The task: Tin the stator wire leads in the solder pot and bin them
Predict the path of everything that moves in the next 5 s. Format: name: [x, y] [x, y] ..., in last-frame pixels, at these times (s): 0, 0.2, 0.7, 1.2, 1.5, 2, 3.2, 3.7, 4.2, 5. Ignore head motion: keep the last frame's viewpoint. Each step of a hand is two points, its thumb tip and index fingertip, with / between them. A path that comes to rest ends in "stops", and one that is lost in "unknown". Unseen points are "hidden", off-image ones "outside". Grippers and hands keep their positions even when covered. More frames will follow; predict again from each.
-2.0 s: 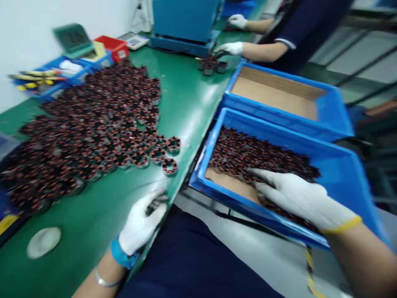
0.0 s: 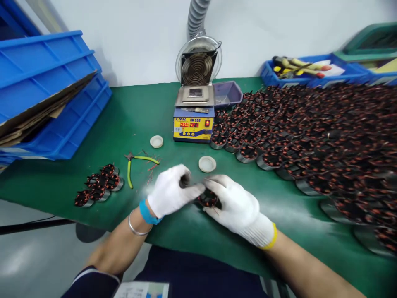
copper-wound stator: [208, 199] [215, 190] [195, 181] [202, 204] [195, 204] [197, 194] [221, 189] [219, 169] [216, 159] [187, 72]
left hand: [196, 177]/[186, 184] [186, 169]/[178, 184] [186, 160]/[202, 176] [203, 184]/[205, 197] [187, 166]/[187, 196] [195, 174]/[209, 191] [207, 180]/[195, 190] [216, 205]/[209, 206] [217, 209]/[211, 207] [219, 216]/[211, 211]
right hand: [209, 199]/[200, 183] [211, 195]/[207, 175] [205, 198]/[207, 185] [221, 192]/[223, 199] [209, 198]/[212, 209] [215, 188]/[215, 194] [224, 199]/[220, 178] [224, 175]/[220, 160] [222, 166]/[217, 152] [190, 65]/[210, 76]

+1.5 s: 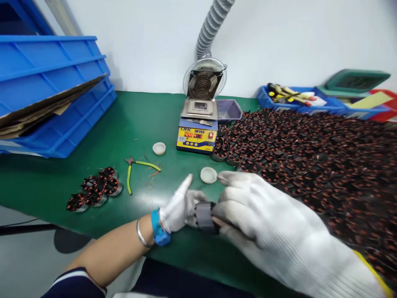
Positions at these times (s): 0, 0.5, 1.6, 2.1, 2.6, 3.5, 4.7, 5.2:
copper-wound stator: [207, 216] [210, 206] [225, 203] [225, 182] [225, 172] [202, 88] [240, 146] [220, 196]
left hand: [193, 175]/[190, 206] [202, 184]/[214, 203] [212, 192]/[199, 201] [217, 218]/[210, 219] [218, 222]/[212, 219] [221, 230]/[211, 224] [217, 229]/[210, 223] [212, 212]/[212, 219]
right hand: [221, 211]/[222, 222] [225, 200]/[224, 207] [226, 212]/[224, 190] [225, 188]/[222, 172] [224, 178]/[219, 164] [202, 82]/[217, 93] [234, 161]/[236, 148] [254, 189]/[266, 168]

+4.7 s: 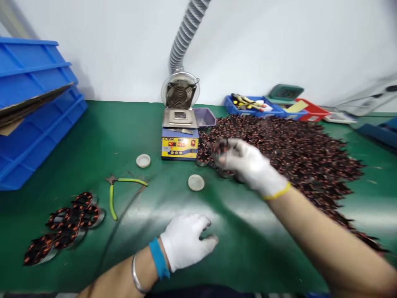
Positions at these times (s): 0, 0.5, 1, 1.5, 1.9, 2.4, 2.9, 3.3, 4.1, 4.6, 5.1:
copper-wound stator: [222, 152] [213, 205] stops
copper-wound stator: [248, 175] [248, 175] [226, 205] [204, 202] [202, 204] [201, 201] [214, 236] [211, 226] [224, 213] [229, 209] [227, 215]
left hand: [214, 239]/[207, 234] [209, 223]/[209, 231] [244, 243]/[225, 195] [222, 237]/[206, 189] [216, 219]/[202, 192] [225, 218]/[197, 194] [208, 203]/[216, 227] [198, 196]/[212, 220] [221, 227]/[210, 233] [217, 240]/[209, 248] [203, 204]/[198, 212]
right hand: [219, 168]/[218, 154] [239, 190]/[245, 169] [245, 214]/[238, 194] [217, 222]/[218, 214] [220, 224]/[216, 225] [226, 208]/[222, 206] [233, 222]/[232, 232] [231, 220]/[231, 229] [232, 216]/[222, 203] [233, 212]/[229, 198] [229, 215]/[225, 202]

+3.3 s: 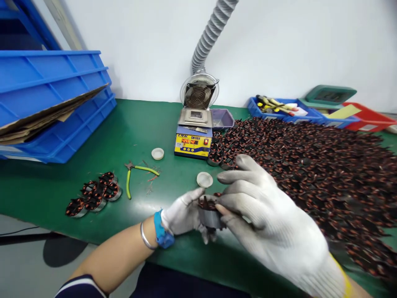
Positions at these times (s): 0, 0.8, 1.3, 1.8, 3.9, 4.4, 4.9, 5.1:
copper-wound stator: [211, 214] [229, 208] [235, 205] [232, 210] [221, 172] [213, 168] [205, 96] [200, 105]
left hand: [200, 183]/[211, 208] [220, 216]/[208, 220] [214, 226]/[206, 231] [206, 194]/[200, 200] [189, 167]/[187, 176] [197, 178]/[194, 187] [204, 194]/[208, 191] [205, 195]/[209, 189]
right hand: [225, 204]/[223, 210] [233, 210]/[224, 196] [234, 205]/[231, 191] [230, 208]/[228, 195] [219, 176]/[215, 162] [208, 172]/[210, 175] [202, 92]/[210, 95] [200, 104]/[202, 101]

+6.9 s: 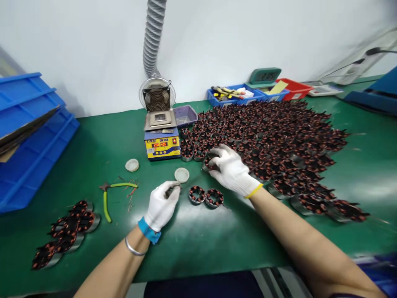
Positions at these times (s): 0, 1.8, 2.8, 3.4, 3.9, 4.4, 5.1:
copper-wound stator: [210, 164] [173, 210] [186, 174] [182, 180] [177, 186] [191, 170] [189, 170]
left hand: [178, 188]/[180, 185] [160, 178]/[175, 195] [177, 204]/[169, 208] [152, 177]/[151, 190] [157, 186]/[144, 201] [159, 179]/[157, 189] [171, 183]/[169, 185]
right hand: [209, 170]/[208, 167] [176, 206]/[165, 211] [189, 176]/[178, 163] [189, 184]/[176, 171] [186, 185]/[171, 179] [195, 176]/[188, 161] [191, 175]/[185, 162]

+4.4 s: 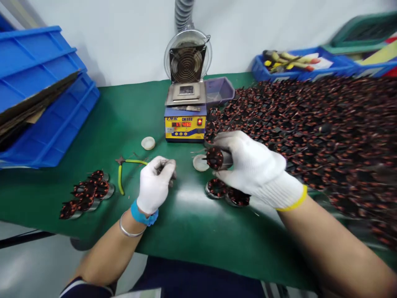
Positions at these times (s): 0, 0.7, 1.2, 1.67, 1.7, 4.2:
copper-wound stator: [216, 158] [210, 158] [203, 152] hidden hidden [239, 183]
left hand: [175, 163]/[172, 174] [187, 168]/[185, 170] [188, 168]/[186, 168] [195, 178]/[197, 177] [195, 178]/[196, 177] [194, 176]/[196, 171]
right hand: [219, 166]/[213, 147] [214, 164]/[209, 147] [205, 154]/[207, 150] unknown

